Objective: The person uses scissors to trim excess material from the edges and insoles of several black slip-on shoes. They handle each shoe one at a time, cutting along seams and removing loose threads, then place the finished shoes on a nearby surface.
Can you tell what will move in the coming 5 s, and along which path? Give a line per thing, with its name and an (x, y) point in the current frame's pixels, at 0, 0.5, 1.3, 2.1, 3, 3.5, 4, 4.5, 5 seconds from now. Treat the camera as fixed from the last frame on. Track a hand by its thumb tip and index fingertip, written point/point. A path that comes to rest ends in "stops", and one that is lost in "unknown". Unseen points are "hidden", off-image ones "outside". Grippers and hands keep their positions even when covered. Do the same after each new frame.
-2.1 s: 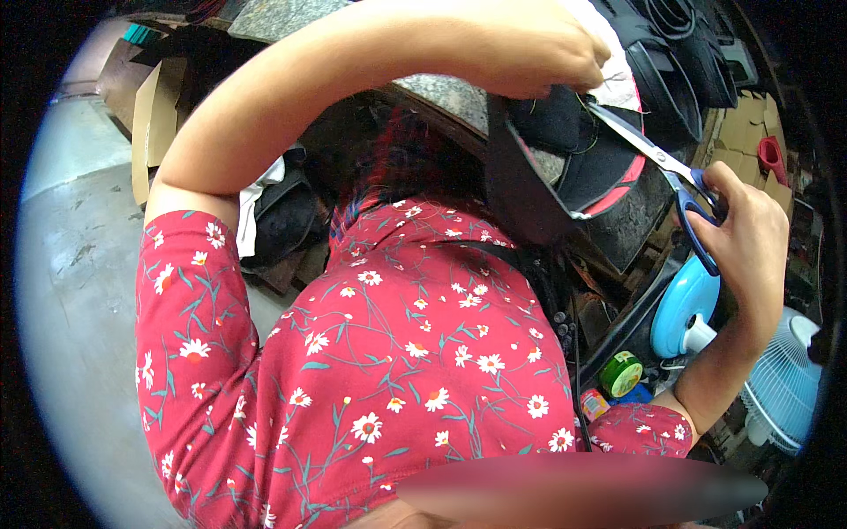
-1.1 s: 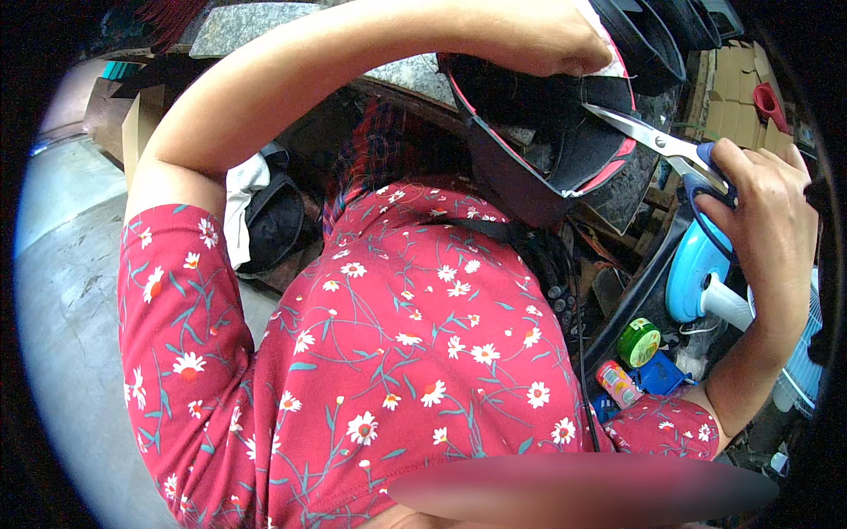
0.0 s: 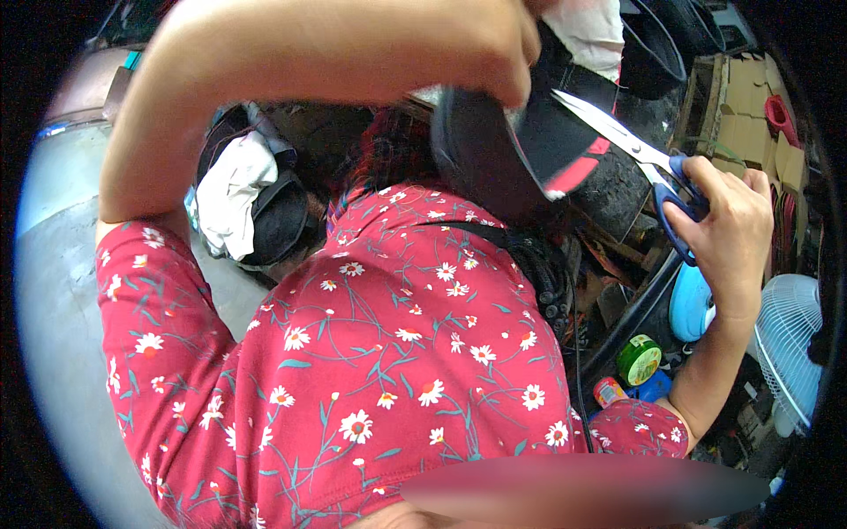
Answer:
blue-handled scissors: (644, 155) (592, 114) (616, 126) (729, 117) (689, 67) (732, 160) (684, 117) (695, 99) (652, 54)
black loafer upper with red and white lining: (536, 126) (507, 50) (525, 78) outside outside stops
black loafer upper with red and white lining: (651, 53) (651, 53) (651, 53) (651, 53) (651, 53) (616, 87) (538, 73) (532, 84) (535, 94)
left hand: (447, 111)/(444, 82) (502, 24)/(506, 23) (520, 65)/(520, 52) (498, 25)/(493, 16) (477, 22)/outside outside (523, 108)/(511, 18) (491, 51)/(497, 35) (519, 25)/(515, 21)
right hand: (675, 200)/(692, 174) (624, 161)/(643, 137) (647, 174)/(666, 148) (704, 166)/(719, 148) (691, 113)/(704, 96) (674, 199)/(696, 186) (635, 191)/(653, 151) (716, 176)/(737, 124) (719, 112)/(723, 52)

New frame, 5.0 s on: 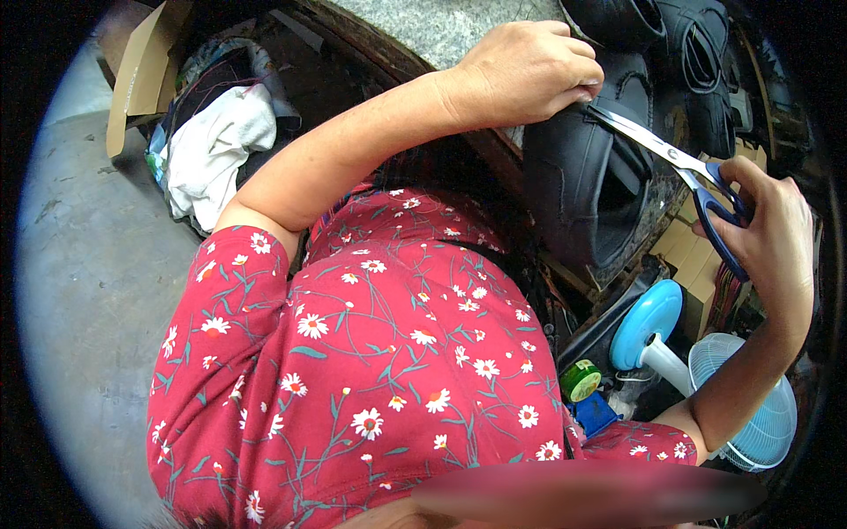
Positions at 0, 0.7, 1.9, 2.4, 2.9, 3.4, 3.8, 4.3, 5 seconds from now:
blue-handled scissors: (679, 160) (684, 167) (677, 241) (610, 230) (593, 226) (604, 188) (637, 177) (641, 164) (639, 148)
black loafer upper with red and white lining: (586, 161) (591, 159) (650, 162) (581, 169) (512, 116) (499, 122) (510, 126) stops
left hand: (587, 94)/(584, 88) (579, 113)/(580, 102) (552, 254)/(620, 230) (508, 247)/(508, 246) (499, 216)/(532, 149) (503, 110)/(515, 80) (534, 94)/(550, 78) (534, 75)/(537, 69) (527, 80)/(530, 72)
right hand: (711, 218)/(732, 180) (734, 229)/(744, 186) (665, 278)/(675, 261) (597, 258)/(615, 239) (585, 257)/(609, 235) (617, 237)/(634, 206) (669, 235)/(681, 196) (664, 217)/(679, 180) (664, 194)/(679, 170)

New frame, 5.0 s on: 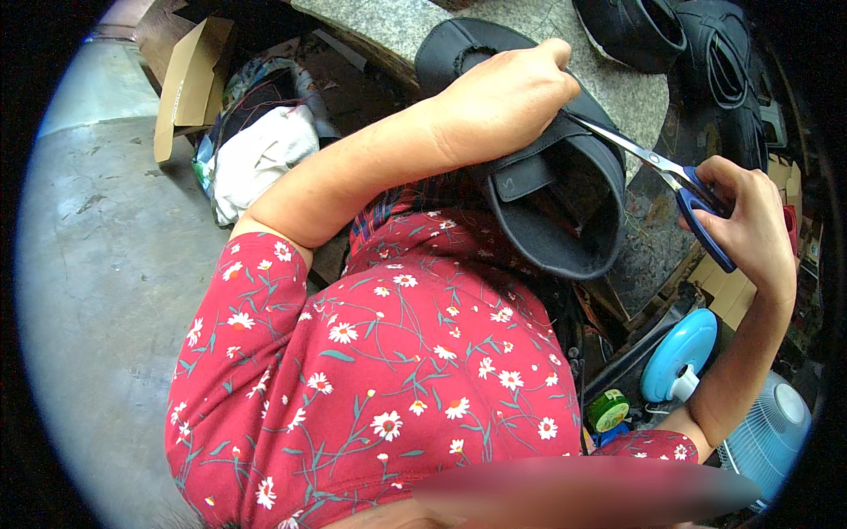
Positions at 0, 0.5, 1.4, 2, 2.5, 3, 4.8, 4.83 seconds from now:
blue-handled scissors: (666, 167) (666, 162) hidden hidden (679, 214) stops
black loafer upper with red and white lining: (540, 145) (539, 143) (604, 169) (600, 162) (598, 149) (701, 45) (661, 72) (672, 78)
left hand: (554, 102)/(557, 94) (566, 87)/(569, 80) (581, 67)/(554, 23) (567, 78)/(600, 74) (569, 89)/(605, 68) unknown
right hand: (694, 214)/(708, 188) (696, 212)/(707, 181) (676, 195)/(662, 138) (694, 178)/(646, 140) (653, 174)/(635, 113) (761, 145)/(775, 96) (675, 172)/(709, 156) (689, 181)/(727, 168)

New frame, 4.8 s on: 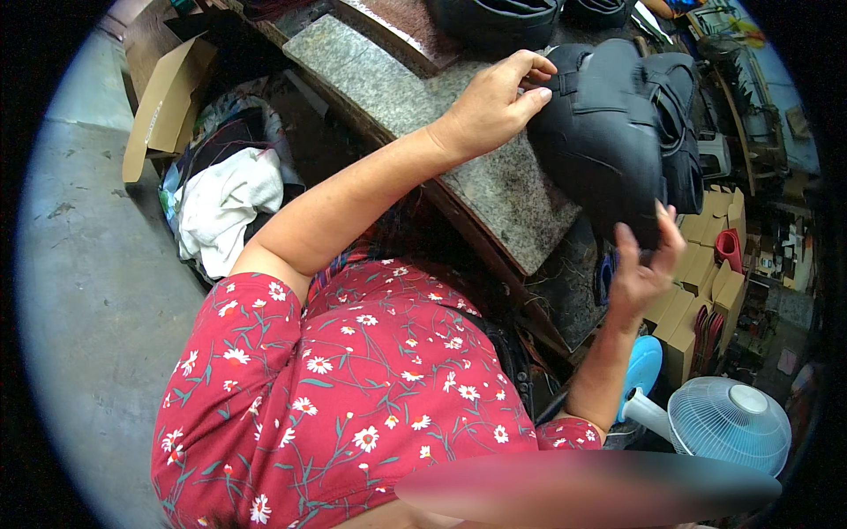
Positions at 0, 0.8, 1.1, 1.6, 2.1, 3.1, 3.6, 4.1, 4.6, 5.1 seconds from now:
blue-handled scissors: (605, 264) (605, 264) (605, 264) (605, 264) (600, 237) (579, 258) (569, 254) (576, 246) (595, 249) (564, 218)
black loafer upper with red and white lining: (609, 139) (677, 160) (593, 124) (586, 111) (547, 104) (456, 181) (499, 184) (478, 170) (474, 160) (477, 153)
left hand: (546, 94)/(551, 71) (548, 207)/(575, 194) (544, 206)/(568, 193) (578, 216)/(593, 196) (492, 150)/(487, 126) (356, 64)/(396, 89) (384, 270)/(433, 243) (378, 252)/(419, 211) (308, 87)/(354, 107) (398, 63)/(408, 72)
right hand: (620, 227)/(654, 212) (667, 255)/(708, 247) (599, 207)/(622, 180) (628, 262)/(643, 248) (600, 273)/(614, 258) (573, 293)/(592, 272) (574, 288)/(594, 270) (579, 286)/(597, 265) (594, 291)/(614, 270) (575, 248)/(595, 236)

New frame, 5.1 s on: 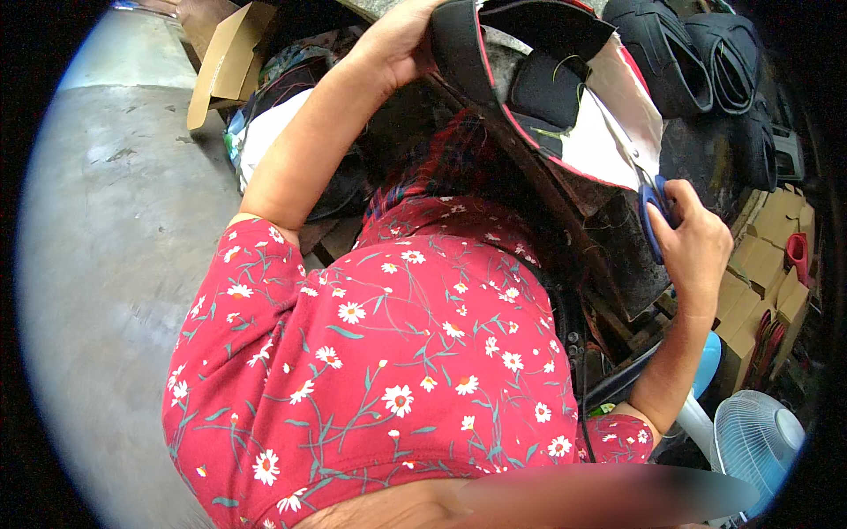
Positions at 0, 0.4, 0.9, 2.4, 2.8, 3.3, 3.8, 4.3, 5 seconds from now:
blue-handled scissors: (637, 161) (644, 165) (645, 133) (651, 170) (646, 178) (649, 175) (648, 181) stops
black loafer upper with red and white lining: (545, 90) (584, 95) (572, 114) (600, 100) (601, 101) (617, 88) (601, 98) (605, 95) (606, 91)
left hand: outside/(466, 7) (572, 32)/(591, 22) (586, 52)/(585, 47) (530, 106)/(540, 100) (552, 88)/(546, 84) (550, 67)/(557, 60) (560, 127)/(558, 124) (572, 115)/(574, 105) (578, 92)/(591, 79)
right hand: (650, 205)/(671, 196) (658, 207)/(678, 199) (664, 180)/(685, 167) (660, 215)/(677, 199) (662, 224)/(678, 203) (668, 224)/(681, 202) (666, 229)/(680, 209) (662, 237)/(677, 216) (663, 236)/(680, 217)

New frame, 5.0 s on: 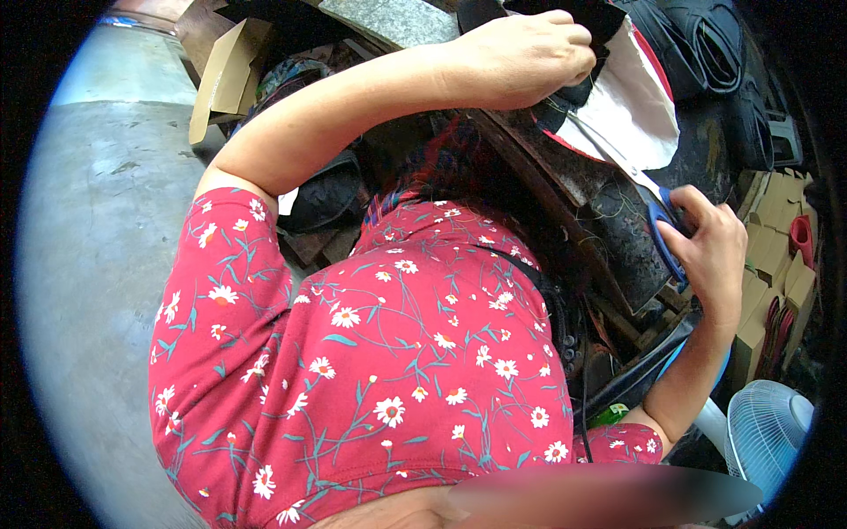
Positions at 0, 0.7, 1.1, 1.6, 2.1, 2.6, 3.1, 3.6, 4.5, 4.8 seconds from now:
blue-handled scissors: (638, 176) (650, 190) (638, 188) (633, 188) (643, 193) (625, 173) (672, 185) (688, 217) (677, 179) (676, 197)
black loafer upper with red and white lining: (589, 82) (589, 82) (588, 82) (582, 84) (592, 89) (592, 86) (590, 67) (529, 112) (513, 150) (487, 119)
left hand: (561, 85)/(572, 71) (562, 107)/(562, 97) (582, 82)/(584, 71) (519, 92)/(530, 85) (567, 109)/(561, 101) (558, 96)/(555, 86) (555, 135)/(571, 105) (482, 49)/(497, 46) (477, 81)/(498, 77) (443, 51)/(467, 48)
right hand: (660, 225)/(677, 204) (670, 243)/(685, 216) (661, 239)/(677, 216) (659, 241)/(672, 214) (664, 247)/(679, 219) (645, 221)/(664, 197) (681, 242)/(699, 226) (690, 254)/(696, 247) (672, 190)/(679, 166) (678, 245)/(694, 238)

